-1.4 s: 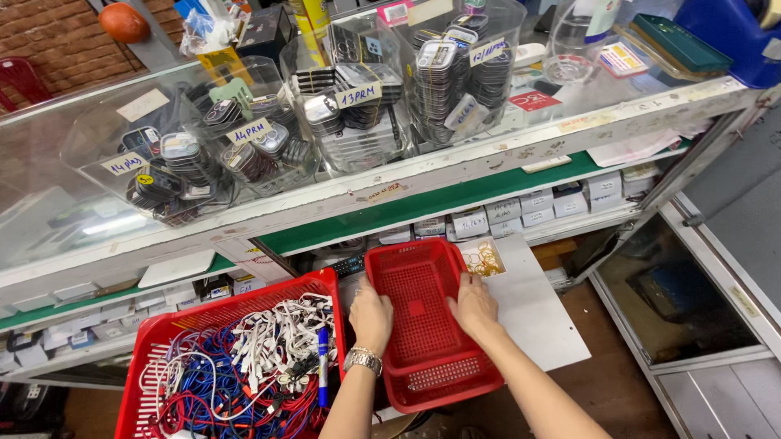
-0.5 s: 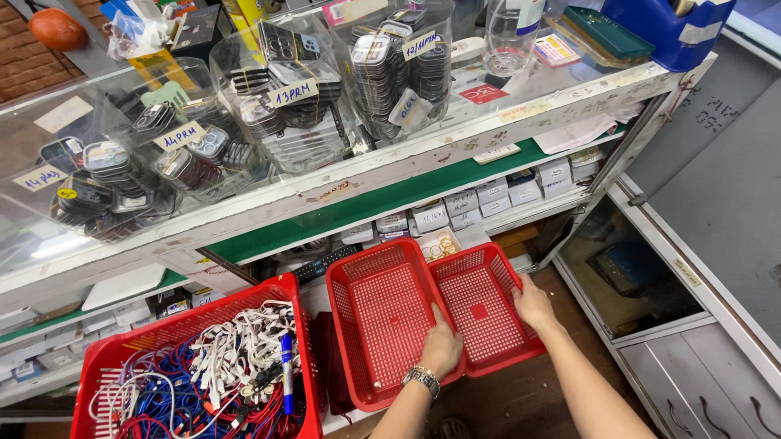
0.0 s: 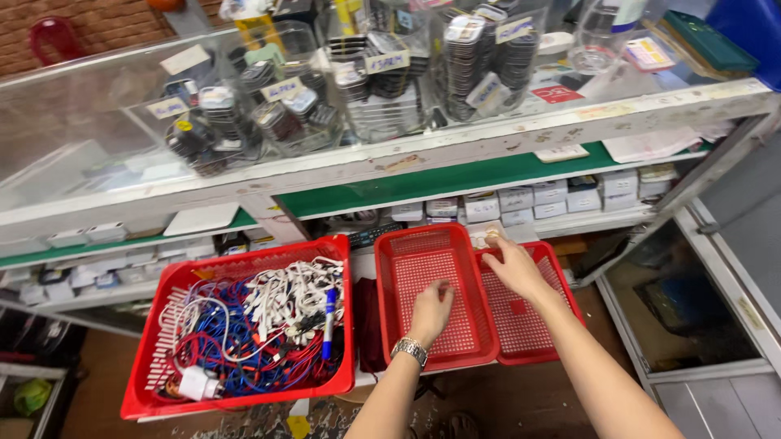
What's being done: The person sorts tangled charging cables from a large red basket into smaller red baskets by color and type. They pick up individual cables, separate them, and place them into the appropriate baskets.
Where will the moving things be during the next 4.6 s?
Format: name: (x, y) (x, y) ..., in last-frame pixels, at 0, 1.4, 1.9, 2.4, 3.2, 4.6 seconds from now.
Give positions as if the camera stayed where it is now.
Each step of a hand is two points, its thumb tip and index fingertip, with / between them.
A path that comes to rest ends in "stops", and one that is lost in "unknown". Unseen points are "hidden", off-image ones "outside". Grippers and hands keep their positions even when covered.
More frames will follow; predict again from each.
left hand: (452, 288)/(446, 282) (238, 287)/(234, 278) (287, 301)/(292, 297) (193, 305)/(173, 293) (209, 304)/(192, 289) (281, 317)/(282, 310)
right hand: (484, 255)/(489, 239) (372, 289)/(371, 288) (377, 312)/(373, 303) (356, 293)/(373, 287) (368, 261)/(375, 264) (322, 316)/(331, 283)

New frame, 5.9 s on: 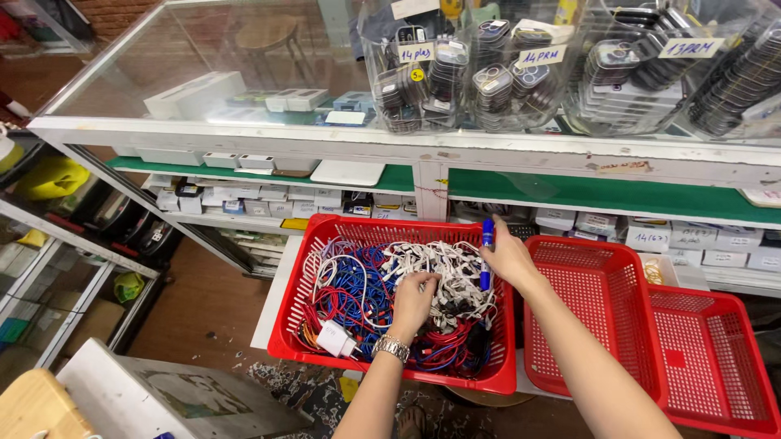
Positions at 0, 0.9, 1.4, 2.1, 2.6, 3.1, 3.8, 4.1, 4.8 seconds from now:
red charging cable: hidden hidden hidden hidden (366, 283) (404, 223) (442, 230) (409, 262) (400, 257)
left hand: (434, 279)/(438, 276) (375, 264)/(375, 256) (333, 269)/(337, 265) (331, 274)/(333, 277) (347, 282)/(355, 256) (353, 230)/(361, 241) (408, 262)/(424, 252) (391, 252)/(405, 251) (385, 258)/(392, 258)
right hand: (482, 245)/(497, 209) (416, 281)/(411, 273) (394, 298)/(393, 294) (332, 344)/(341, 316) (363, 293)/(371, 303) (437, 237)/(443, 246) (428, 235)/(432, 248) (435, 277)/(437, 285) (403, 259)/(411, 239)

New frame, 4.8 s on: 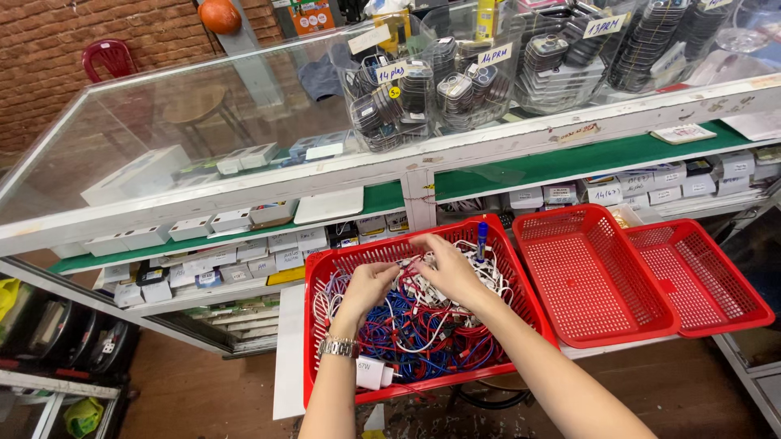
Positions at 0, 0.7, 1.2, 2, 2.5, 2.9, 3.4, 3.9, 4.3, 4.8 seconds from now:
red charging cable: (410, 262) (423, 258) (416, 264) (429, 234) (447, 222) (423, 258) (477, 241) (518, 265) (520, 238) (499, 233)
left hand: (397, 268)/(401, 268) (416, 254)/(416, 258) (415, 248)/(419, 244) (390, 258)/(395, 266) (441, 242)/(448, 250) (389, 212)/(397, 217) (412, 244)/(418, 247) (433, 249)/(437, 255) (446, 254)/(451, 262) (458, 249)/(463, 264)
right hand: (415, 262)/(416, 243) (418, 262)/(431, 253) (405, 287)/(410, 284) (470, 201)/(468, 205) (473, 223)/(472, 224) (479, 286)/(480, 296) (541, 252)/(546, 224) (529, 261)/(522, 259) (553, 241)/(539, 246) (510, 234)/(503, 238)

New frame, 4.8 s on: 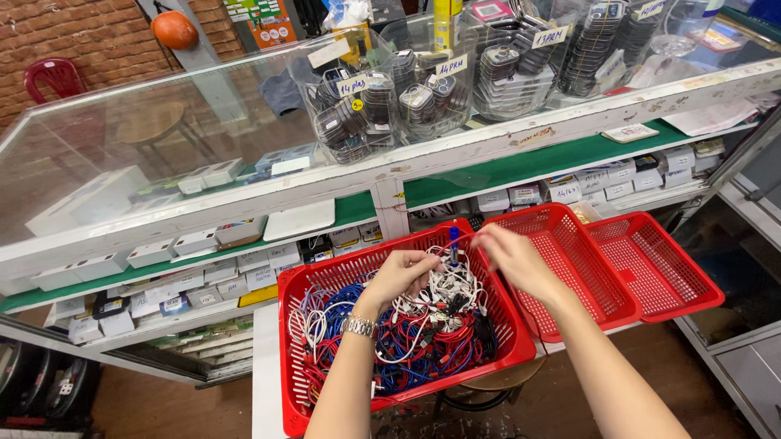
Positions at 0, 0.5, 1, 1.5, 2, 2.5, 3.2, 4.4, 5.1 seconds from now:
red charging cable: (470, 238) (443, 218) (448, 232) (432, 252) (413, 251) (397, 244) (435, 270) (423, 268) (431, 262)
left hand: (432, 256)/(438, 271) (405, 245)/(419, 258) (418, 252)/(430, 276) (418, 253)/(428, 265) (417, 247)/(423, 254) (414, 249)/(420, 254) (432, 271)/(430, 290) (421, 260)/(431, 267) (433, 261)/(425, 257)
right hand: (480, 238)/(474, 242) (487, 224)/(481, 230) (469, 223)/(464, 227) (451, 253)/(450, 261) (436, 274)/(434, 286) (429, 306)/(428, 317) (450, 267)/(445, 270) (430, 269)/(424, 248) (441, 272)/(446, 264)

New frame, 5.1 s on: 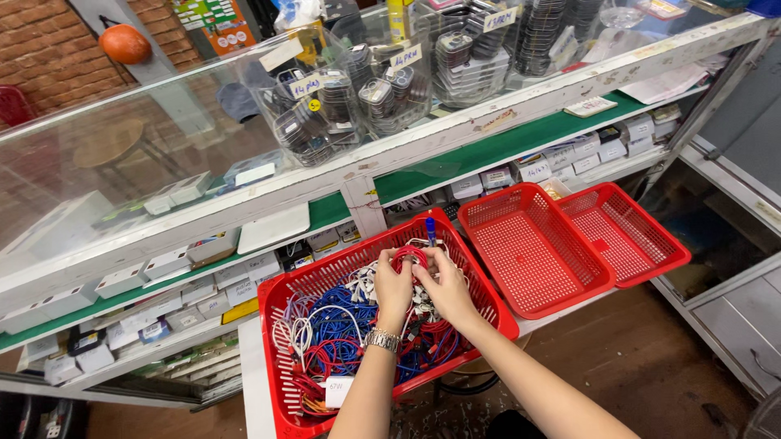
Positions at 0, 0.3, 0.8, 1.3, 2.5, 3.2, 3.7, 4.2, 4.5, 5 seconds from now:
red charging cable: (409, 257) (482, 242) stops
large tangle of white cables: (403, 280) (403, 280) (403, 280) (403, 280) (403, 280) (401, 284) (404, 279) (410, 283) (417, 268) (418, 278)
left hand: (412, 256)/(404, 253) (471, 249)/(461, 236) (494, 254)/(483, 245) (496, 245)/(482, 233) (338, 313)/(345, 305) (374, 292)/(394, 298) (369, 299)/(370, 294) (355, 307)/(362, 302) (397, 309)/(382, 299) (376, 286)/(375, 289)
right hand: (421, 266)/(425, 258) (497, 246)/(498, 234) (497, 241)/(497, 236) (484, 232)/(490, 225) (392, 313)/(384, 308) (406, 267)/(396, 260) (395, 301)/(391, 269) (411, 279)/(411, 260) (423, 248)/(423, 233) (413, 253)/(414, 249)

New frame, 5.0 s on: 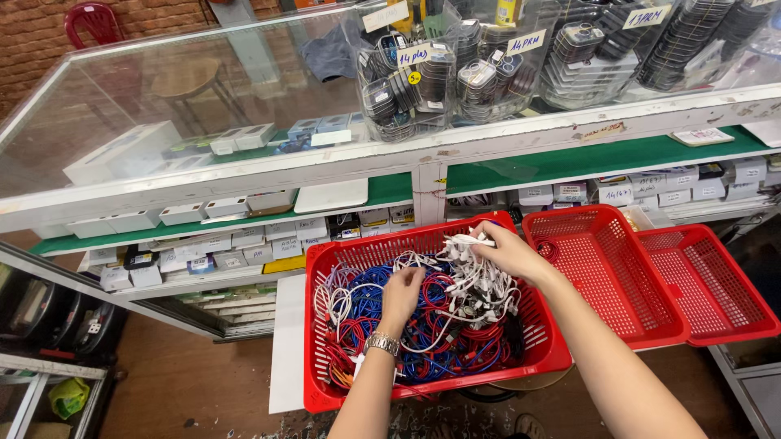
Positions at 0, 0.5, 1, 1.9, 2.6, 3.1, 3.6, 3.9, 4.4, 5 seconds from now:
small bundle of short white cables: (415, 262) (433, 263) (417, 260) (434, 257) (420, 266) (409, 280) (373, 303) (388, 303) (404, 285) (391, 305)
left hand: (422, 271)/(419, 273) (437, 260)/(443, 250) (415, 255)/(420, 244) (437, 268)/(441, 269) (424, 256)/(437, 261) (393, 257)/(407, 258) (353, 274)/(368, 267) (373, 268)/(392, 266) (384, 265)/(398, 263) (372, 269)/(390, 270)
right hand: (472, 248)/(473, 244) (474, 283)/(479, 285) (472, 235)/(471, 242) (432, 267)/(433, 264) (428, 275)/(430, 268) (424, 297)/(426, 304) (425, 311)/(428, 301) (413, 259)/(413, 263) (437, 290)/(428, 296) (410, 246)/(402, 241)

